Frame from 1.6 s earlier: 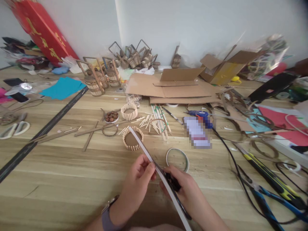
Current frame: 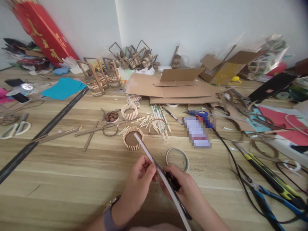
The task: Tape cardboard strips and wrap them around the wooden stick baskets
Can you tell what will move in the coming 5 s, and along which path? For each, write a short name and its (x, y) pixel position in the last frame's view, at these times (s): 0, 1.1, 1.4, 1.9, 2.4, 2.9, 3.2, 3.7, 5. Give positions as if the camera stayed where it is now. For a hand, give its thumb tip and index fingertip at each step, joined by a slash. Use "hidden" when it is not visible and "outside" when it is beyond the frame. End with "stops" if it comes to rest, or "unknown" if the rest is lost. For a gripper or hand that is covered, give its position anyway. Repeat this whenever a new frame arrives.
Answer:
taped cardboard strip: (166, 183) (169, 187) (171, 189) (171, 189) (173, 192) (174, 194) (174, 195) (175, 197) (176, 201)
left hand: (158, 163)/(156, 169) (156, 162)/(155, 168) (159, 165)/(158, 170) (153, 158)/(152, 166) (155, 162)/(154, 168) (158, 165)/(158, 168) (153, 160)/(152, 167) (154, 161)/(154, 168) (153, 162)/(152, 170)

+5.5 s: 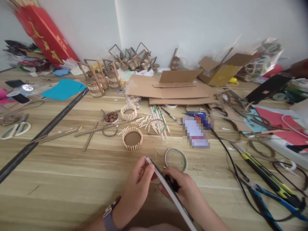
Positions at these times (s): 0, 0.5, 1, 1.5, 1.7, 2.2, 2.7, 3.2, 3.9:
taped cardboard strip: (175, 200) (179, 202) (178, 203) (181, 203) (182, 205) (171, 175) (189, 188) (172, 178) hidden
black scissors: (172, 184) (172, 183) (176, 181) (209, 170) stops
left hand: (153, 162)/(152, 172) (151, 162)/(151, 172) (152, 162)/(151, 173) (152, 163)/(150, 172) (151, 163)/(151, 172) (127, 150)/(129, 157) (148, 163)/(146, 171) (152, 164)/(153, 174) (154, 170)/(153, 176)
right hand: (159, 186)/(160, 184) (160, 186)/(160, 182) (165, 178)/(166, 177) (213, 174)/(203, 162) (206, 176)/(198, 169) (216, 204)/(208, 215) (219, 160)/(218, 159) (157, 168)/(158, 177) (157, 171)/(157, 180)

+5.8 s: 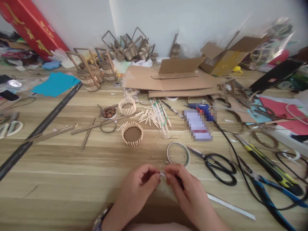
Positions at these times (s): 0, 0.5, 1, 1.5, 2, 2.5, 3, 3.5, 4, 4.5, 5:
taped cardboard strip: (211, 197) (211, 197) (211, 196) (210, 194) (208, 187) (206, 182) (205, 182) (204, 183) (174, 178) (189, 178) (175, 182)
white tape backing paper: hidden hidden hidden hidden hidden hidden hidden hidden (176, 171) (191, 170) (182, 181)
left hand: (159, 175)/(160, 180) (160, 178)/(158, 181) (160, 179)/(159, 181) (160, 179)/(158, 182) (158, 179)/(158, 181) (158, 182)/(159, 186) (158, 183)/(159, 188) (158, 184)/(160, 188) (153, 181)/(148, 185) (147, 186)/(140, 190) (142, 183)/(138, 188)
right hand: (169, 173)/(164, 174) (165, 173)/(165, 178) (167, 173)/(165, 177) (166, 174)/(164, 178) (167, 175)/(162, 178) (167, 177)/(163, 180) (168, 178)/(162, 180) (167, 177)/(164, 184) (182, 162)/(180, 168) (209, 161)/(207, 166) (186, 176)/(187, 187)

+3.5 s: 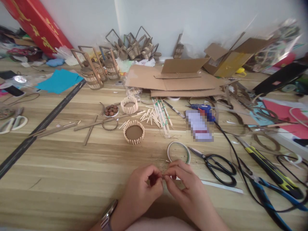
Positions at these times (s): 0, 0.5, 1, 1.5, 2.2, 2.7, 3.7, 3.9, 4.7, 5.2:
taped cardboard strip: (204, 182) (174, 176) (190, 177) (176, 180) (151, 167) (140, 180) (203, 132) (171, 155) (180, 177) (181, 158)
wooden stick basket with cardboard base: (134, 133) (134, 133) (134, 133) (134, 133) (134, 133) (134, 133) (134, 133) (134, 132) (158, 168) (150, 150)
white tape backing paper: hidden (176, 169) (191, 169) (182, 179) (208, 154) hidden hidden hidden hidden hidden
left hand: (158, 182)/(160, 185) (154, 178)/(149, 182) (148, 182)/(140, 186) (143, 179)/(139, 184) (113, 178)/(117, 161) (104, 186)/(103, 178) (132, 152)/(134, 147) (135, 143)/(137, 140) (150, 158)/(151, 141) (145, 146)/(140, 134)
right hand: (167, 175)/(164, 182) (182, 161)/(180, 167) (210, 161)/(207, 166) (186, 174)/(186, 186) (220, 156)/(216, 161) (247, 126)/(255, 129) (197, 132)/(198, 135) (176, 159)/(176, 165) (167, 172)/(170, 175) (176, 153)/(176, 161)

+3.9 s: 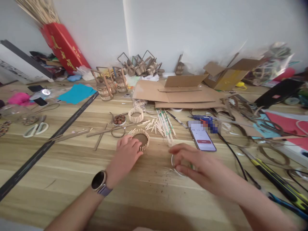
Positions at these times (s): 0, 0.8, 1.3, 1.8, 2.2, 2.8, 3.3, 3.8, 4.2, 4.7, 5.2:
taped cardboard strip: (174, 160) (182, 181) (183, 162) (166, 177) (165, 176) (165, 177) (163, 178) (160, 176) (160, 176) (159, 175) (157, 177)
wooden stick basket with cardboard base: (140, 140) (162, 173) (155, 155) (148, 151) (148, 150) (149, 151) (150, 153) (151, 156) (153, 157) stops
left hand: (141, 150)/(142, 147) (155, 164)/(155, 148) (151, 151)/(146, 141) (132, 151)/(140, 139) (140, 155)/(140, 139) (142, 154)/(140, 140) (141, 150)/(141, 140) (141, 149)/(142, 141) (142, 149)/(146, 143) (141, 150)/(151, 146) (140, 152)/(149, 144)
right hand: (178, 164)/(179, 170) (171, 175)/(174, 180) (178, 157)/(179, 166) (163, 180)/(174, 186) (164, 183)/(172, 187) (162, 182)/(172, 187) (161, 181)/(170, 188) (160, 179)/(167, 185) (162, 179)/(169, 184) (165, 175)/(169, 183) (164, 173)/(167, 181)

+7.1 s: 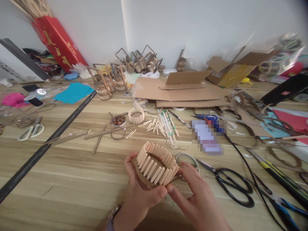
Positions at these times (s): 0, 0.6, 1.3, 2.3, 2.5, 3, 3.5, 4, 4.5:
taped cardboard strip: (150, 185) (162, 182) (164, 186) (162, 181) (162, 181) (159, 183) (160, 186) (160, 183) (148, 176)
wooden stick basket with cardboard base: (156, 166) (155, 161) (160, 163) (153, 158) (154, 160) (155, 161) stops
left hand: (167, 186)/(136, 155) (159, 180)/(137, 158) (159, 181)/(146, 148) (142, 166)/(151, 148) (142, 168)/(156, 159) (142, 169)/(156, 152) (145, 172)/(159, 149) (142, 164)/(153, 150) (161, 178)/(144, 149)
right hand: (165, 182)/(167, 177) (166, 178)/(165, 176) (167, 181)/(169, 181) (171, 182)/(172, 188) (170, 179)/(170, 185) (170, 177)/(170, 183) (170, 175)/(171, 181) (171, 178)/(171, 183) (169, 178)/(167, 182)

